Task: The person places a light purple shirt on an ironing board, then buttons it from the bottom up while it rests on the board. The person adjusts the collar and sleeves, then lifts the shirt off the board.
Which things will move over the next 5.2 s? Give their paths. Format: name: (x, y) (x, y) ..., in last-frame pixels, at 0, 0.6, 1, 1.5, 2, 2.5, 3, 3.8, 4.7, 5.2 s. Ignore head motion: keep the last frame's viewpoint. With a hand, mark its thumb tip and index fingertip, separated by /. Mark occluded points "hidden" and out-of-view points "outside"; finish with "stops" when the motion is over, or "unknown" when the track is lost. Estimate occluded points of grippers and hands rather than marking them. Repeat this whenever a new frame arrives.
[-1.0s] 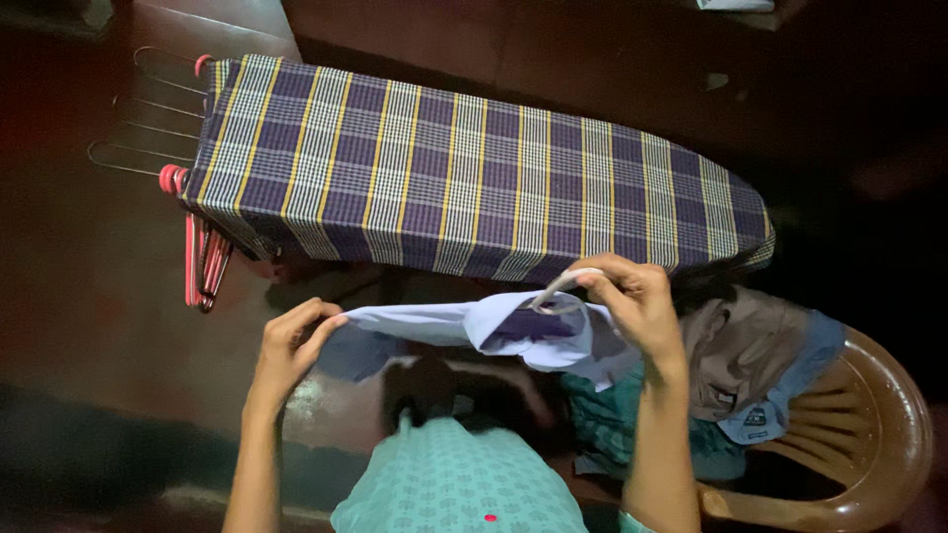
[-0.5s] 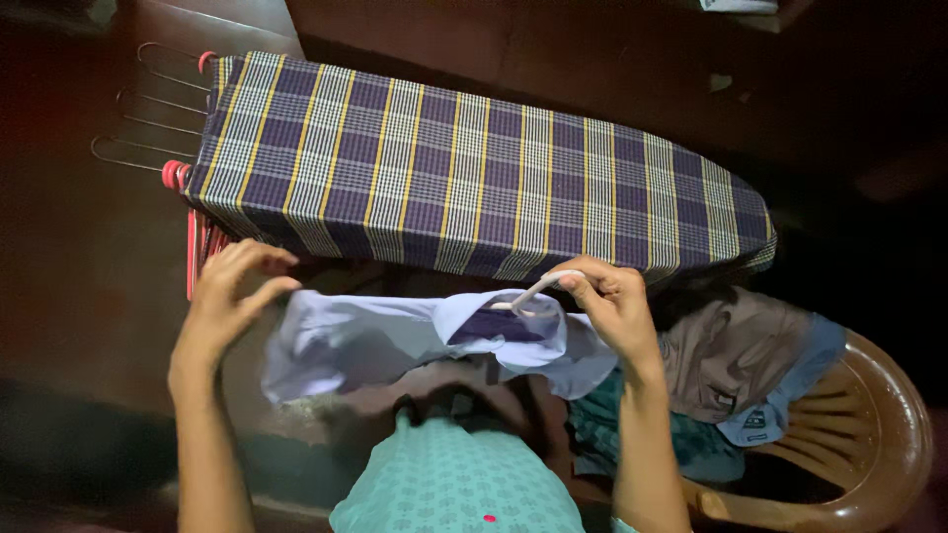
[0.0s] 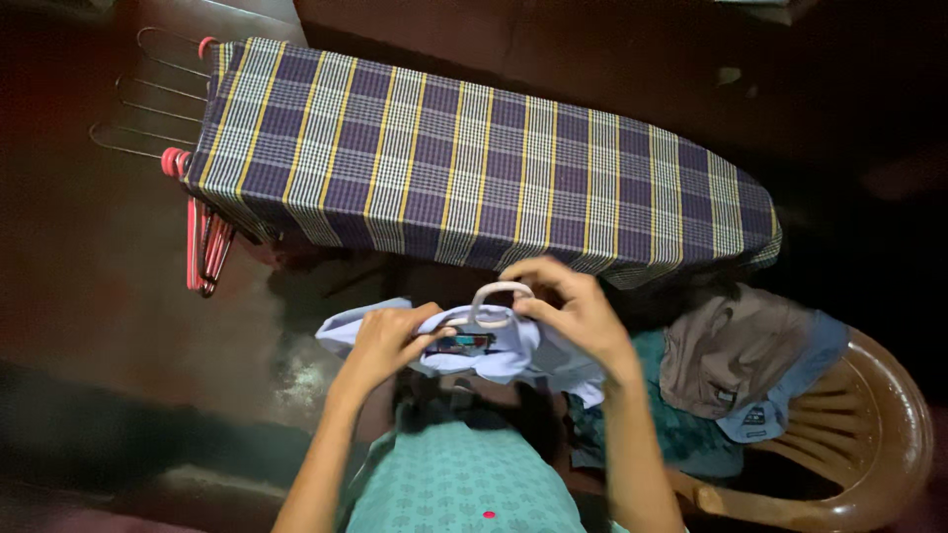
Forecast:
light purple shirt on a hanger: (474, 345) (421, 347) (330, 388) (147, 424) outside outside outside (229, 99) (350, 159) (348, 168)
left hand: (447, 336)/(437, 324) (368, 358)/(379, 341) (301, 396)/(293, 382) (42, 473)/(30, 451) outside outside outside (219, 55)/(228, 51) (360, 139)/(367, 139) (362, 148)/(368, 148)
right hand: (510, 312)/(504, 285) (559, 327)/(549, 313) (433, 366)/(421, 319) (229, 363)/(231, 349) (82, 338)/(91, 333) (22, 264)/(38, 261) (32, 163)/(45, 169) (260, 147)/(265, 150) (358, 188)/(364, 194) (353, 197)/(359, 208)

